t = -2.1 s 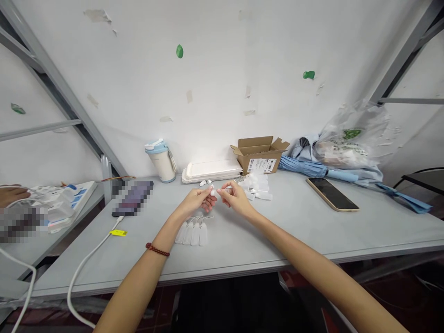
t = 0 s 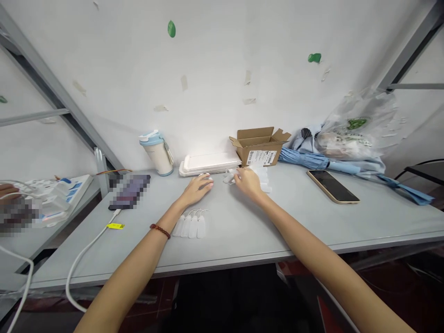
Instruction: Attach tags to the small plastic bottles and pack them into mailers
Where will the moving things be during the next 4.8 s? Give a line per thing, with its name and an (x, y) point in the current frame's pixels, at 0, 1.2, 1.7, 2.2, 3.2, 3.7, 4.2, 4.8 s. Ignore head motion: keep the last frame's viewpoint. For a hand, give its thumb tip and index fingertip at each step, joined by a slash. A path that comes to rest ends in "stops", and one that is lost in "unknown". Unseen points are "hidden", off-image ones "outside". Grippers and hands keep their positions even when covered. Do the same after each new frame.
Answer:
small translucent dropper bottle: (201, 227) (201, 227) (201, 227) (206, 223) (214, 217) (227, 191) (216, 185) (214, 188)
left hand: (212, 184)/(214, 182) (211, 184)/(210, 190) (211, 186)/(211, 190) (209, 186)/(209, 190) (204, 188)/(203, 186) (207, 189)/(207, 186) (209, 183)/(209, 179) (210, 181)/(210, 177)

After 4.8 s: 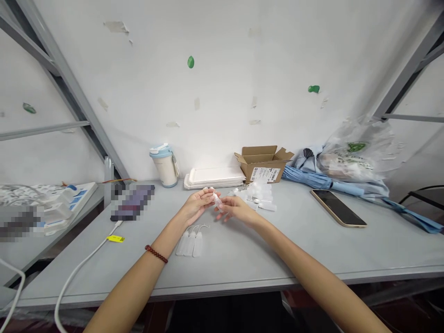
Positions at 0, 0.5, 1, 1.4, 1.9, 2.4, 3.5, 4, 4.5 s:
left hand: (215, 196)/(215, 192) (213, 194)/(209, 193) (212, 194)/(203, 196) (212, 192)/(212, 193) (214, 196)/(215, 195) (217, 199)/(217, 202) (217, 194)/(217, 209) (216, 192)/(215, 208) (222, 208)/(217, 214)
right hand: (217, 206)/(215, 206) (218, 201)/(217, 201) (218, 201)/(216, 201) (217, 202)/(219, 199) (223, 195)/(221, 200) (227, 193)/(224, 199) (223, 196)/(219, 198) (222, 199)/(219, 197) (222, 196)/(232, 207)

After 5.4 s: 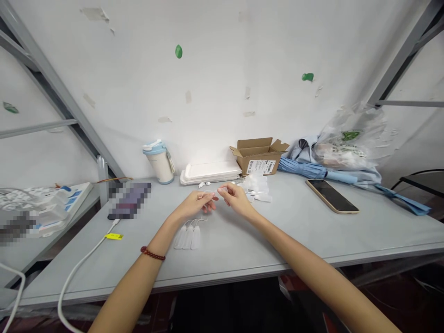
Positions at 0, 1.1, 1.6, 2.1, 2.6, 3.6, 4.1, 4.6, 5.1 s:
small translucent dropper bottle: (217, 194) (220, 199) (217, 194) (235, 182) (239, 185) hidden hidden hidden hidden
small translucent dropper bottle: (196, 239) (196, 239) (196, 239) (196, 239) (196, 239) (196, 239) (208, 223) (210, 201) (214, 199)
small white bottle cap: hidden hidden hidden hidden (201, 187) (199, 192) (203, 192) (207, 194) (210, 196)
left hand: (216, 193)/(217, 205) (216, 203)/(208, 213) (210, 190)/(209, 201) (200, 193)/(203, 185) (203, 196)/(204, 189) (198, 195)/(204, 191) (206, 195)/(207, 191) (208, 191)/(211, 194) (209, 193)/(212, 194)
right hand: (218, 189)/(218, 192) (219, 189)/(228, 200) (221, 186)/(224, 193) (239, 181)/(234, 176) (244, 184)/(239, 182) (200, 241)/(191, 246) (208, 222)/(206, 225) (213, 209)/(208, 207) (218, 205)/(212, 206)

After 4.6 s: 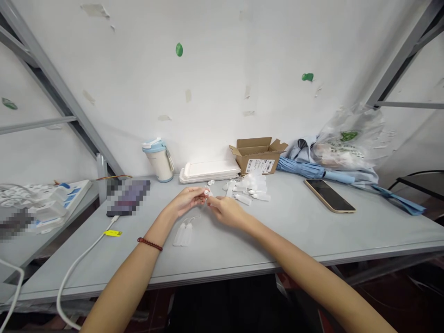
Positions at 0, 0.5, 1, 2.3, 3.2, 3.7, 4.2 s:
small translucent dropper bottle: (209, 200) (213, 198) (215, 192) (213, 194) (217, 194) stops
left hand: (207, 189)/(210, 192) (208, 191)/(211, 193) (209, 191)/(210, 192) (209, 189)/(209, 199) (214, 196)/(214, 197) (212, 190)/(213, 202) (215, 190)/(214, 198)
right hand: (212, 208)/(207, 205) (217, 204)/(211, 205) (223, 196)/(214, 199) (218, 193)/(213, 196) (221, 187)/(223, 197) (219, 192)/(216, 191) (222, 188)/(221, 193)

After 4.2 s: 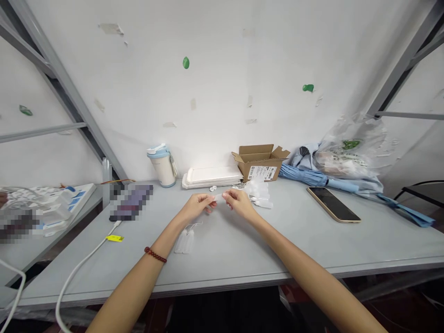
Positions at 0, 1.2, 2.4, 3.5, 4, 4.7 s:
small translucent dropper bottle: (219, 198) (222, 199) (241, 191) hidden hidden hidden
small translucent dropper bottle: (189, 242) (189, 242) (189, 242) (189, 242) (190, 244) (215, 201)
left hand: (216, 196)/(216, 204) (218, 197)/(217, 208) (206, 197)/(208, 190) (209, 195)/(216, 187) (206, 196)/(215, 193) (212, 195)/(210, 198)
right hand: (223, 194)/(223, 199) (224, 191)/(230, 203) (240, 191)/(241, 188) (192, 254)/(185, 241) (189, 258)/(185, 245) (214, 207)/(212, 203)

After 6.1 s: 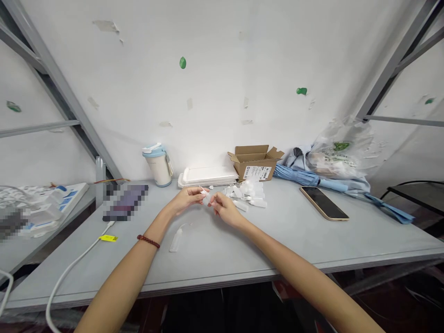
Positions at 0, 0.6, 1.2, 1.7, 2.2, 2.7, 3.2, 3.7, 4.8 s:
small white bottle cap: (204, 192) (207, 196) (210, 197) (207, 199) (210, 200) (207, 198) (209, 197) stops
left hand: (206, 195)/(209, 195) (207, 195)/(205, 203) (210, 198)/(212, 200) (210, 196)/(206, 206) (213, 199)/(211, 203) (211, 197)/(207, 202) (212, 196)/(210, 201) (211, 194)/(206, 202) (214, 194)/(208, 203)
right hand: (213, 203)/(212, 203) (219, 191)/(218, 196) (222, 190)/(219, 195) (221, 192)/(217, 197) (222, 191)/(220, 198) (218, 198)/(217, 199) (220, 191)/(222, 203) (214, 198)/(216, 198) (219, 190)/(222, 201)

